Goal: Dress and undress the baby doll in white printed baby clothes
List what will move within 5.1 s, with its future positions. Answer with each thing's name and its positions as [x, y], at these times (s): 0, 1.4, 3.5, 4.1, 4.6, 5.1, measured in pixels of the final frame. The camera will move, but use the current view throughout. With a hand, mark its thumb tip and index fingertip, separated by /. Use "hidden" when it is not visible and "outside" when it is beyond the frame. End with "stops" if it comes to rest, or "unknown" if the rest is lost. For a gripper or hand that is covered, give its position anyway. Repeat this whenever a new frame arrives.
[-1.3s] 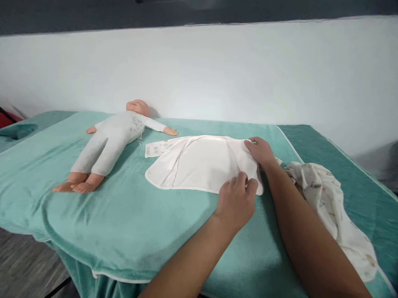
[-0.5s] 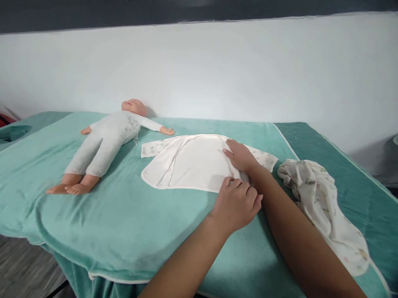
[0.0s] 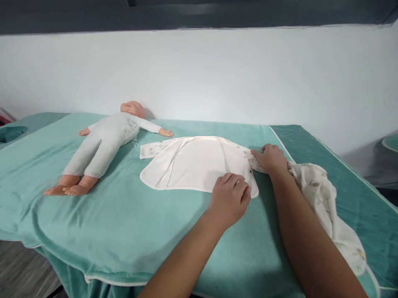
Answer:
baby doll: [111, 135] [111, 135] [109, 130] [115, 127] [203, 149] [208, 154]
white printed baby shirt: [199, 164] [199, 164] [164, 158] stops
left hand: [247, 188]/[246, 190] [239, 185]/[244, 180] [94, 138]/[97, 137] [107, 126]/[122, 134] [189, 152]/[194, 151] [191, 151]/[197, 152]
right hand: [252, 150]/[261, 149] [277, 149]/[276, 140] [145, 116]/[151, 120] unknown

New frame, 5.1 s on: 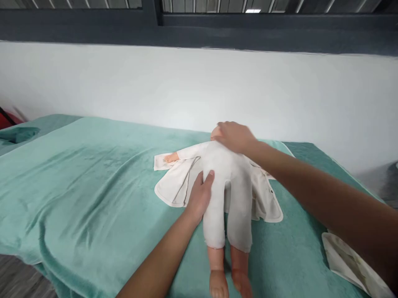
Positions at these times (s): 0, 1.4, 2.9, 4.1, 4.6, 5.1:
baby doll: [226, 171] [240, 190] [214, 178] [213, 176] [210, 179] [206, 179]
white printed baby shirt: [187, 180] [200, 182] [224, 174] [241, 183] [243, 186] [264, 183]
left hand: [213, 170]/[216, 169] [187, 155]/[187, 158] [225, 145]/[220, 148] [249, 163]/[252, 161] [233, 152]/[239, 152] [233, 159]/[237, 155]
right hand: [213, 136]/[217, 130] [188, 158]/[195, 157] [231, 162]/[236, 149] [276, 165]/[272, 162] [264, 165]/[273, 171] [293, 148]/[288, 159]

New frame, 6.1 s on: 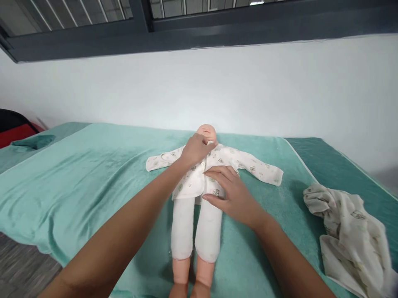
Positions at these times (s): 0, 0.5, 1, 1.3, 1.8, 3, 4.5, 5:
baby doll: [201, 182] [201, 182] [201, 182] [201, 182] [201, 182] [201, 182] [206, 181] [215, 169]
white printed baby shirt: [205, 168] [205, 168] [206, 169] [206, 168] [208, 169] [205, 171] [209, 171] [216, 161]
left hand: [214, 142]/[205, 147] [206, 140]/[205, 138] [171, 162]/[169, 152] [154, 163]/[153, 154] [145, 162]/[150, 153] [171, 194]/[174, 185] [189, 162]/[196, 165] [196, 153]/[200, 156]
right hand: [205, 194]/[202, 176] [203, 191]/[211, 184] [236, 165]/[237, 165] [263, 165]/[272, 160] [273, 161]/[276, 158] [234, 197]/[236, 189] [233, 170]/[232, 172] [234, 161]/[228, 157]

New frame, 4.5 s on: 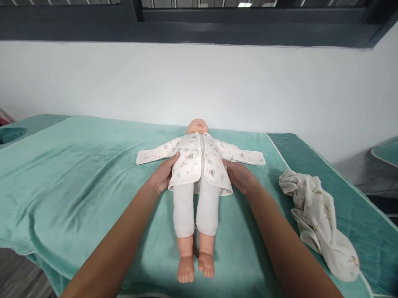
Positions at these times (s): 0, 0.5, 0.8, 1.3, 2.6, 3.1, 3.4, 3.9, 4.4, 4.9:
baby doll: [197, 171] [209, 154] [190, 202] stops
white printed baby shirt: [200, 161] [208, 150] [201, 156] stops
white printed baby pants: [317, 215] [317, 215] [317, 215] [319, 234] hidden hidden hidden hidden hidden hidden
left hand: [181, 153]/[188, 156] [188, 145]/[192, 148] [183, 157]/[185, 162] [187, 174]/[189, 174] unknown
right hand: [221, 160]/[221, 162] [223, 151]/[217, 149] [233, 166]/[231, 163] [265, 172]/[274, 177] unknown

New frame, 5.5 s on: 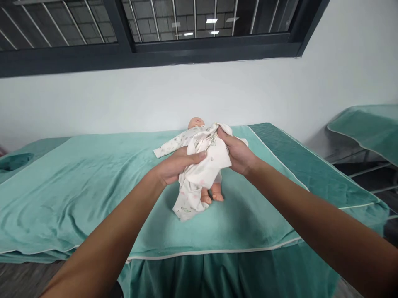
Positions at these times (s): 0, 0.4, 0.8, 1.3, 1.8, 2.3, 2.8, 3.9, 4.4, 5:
white printed baby pants: [200, 170] [200, 185] [206, 206] [206, 199] [202, 182] [199, 180] [196, 177] [196, 178] [197, 177] [199, 183]
left hand: [208, 149]/[212, 148] [215, 162]/[213, 165] [217, 189]/[216, 191] [224, 187]/[226, 182] [208, 160]/[209, 158] [201, 155]/[196, 156] [207, 157]/[206, 157] [198, 149]/[203, 153] [201, 156]/[204, 157] [202, 172]/[202, 166]
right hand: [214, 126]/[203, 130] [213, 169]/[208, 168] [218, 189]/[214, 188] [228, 180]/[229, 182] [224, 162]/[227, 163] [217, 161]/[216, 157] [205, 160]/[206, 160] [201, 167]/[199, 160] [199, 160]/[196, 158] [200, 167]/[200, 166]

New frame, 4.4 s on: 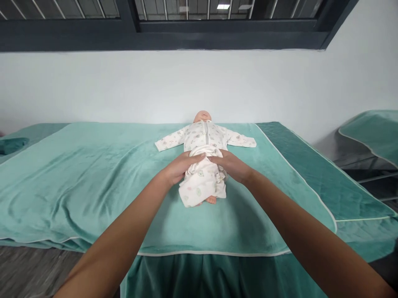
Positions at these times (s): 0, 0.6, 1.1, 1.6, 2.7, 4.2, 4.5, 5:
white printed baby pants: [202, 177] [204, 184] [208, 191] [212, 198] [204, 206] [196, 188] [196, 185] [195, 185]
left hand: [209, 155]/[211, 156] [209, 173]/[208, 165] [208, 178]/[205, 177] [209, 193]/[206, 189] [196, 190]/[204, 194] [182, 190]/[184, 177] [184, 178]/[182, 174] [187, 187]/[187, 172]
right hand: [206, 159]/[202, 156] [205, 167]/[205, 165] [205, 173]/[205, 174] [205, 174]/[203, 177] [201, 180]/[205, 181] [203, 168]/[200, 169] [203, 166]/[199, 166] [200, 183]/[200, 178]

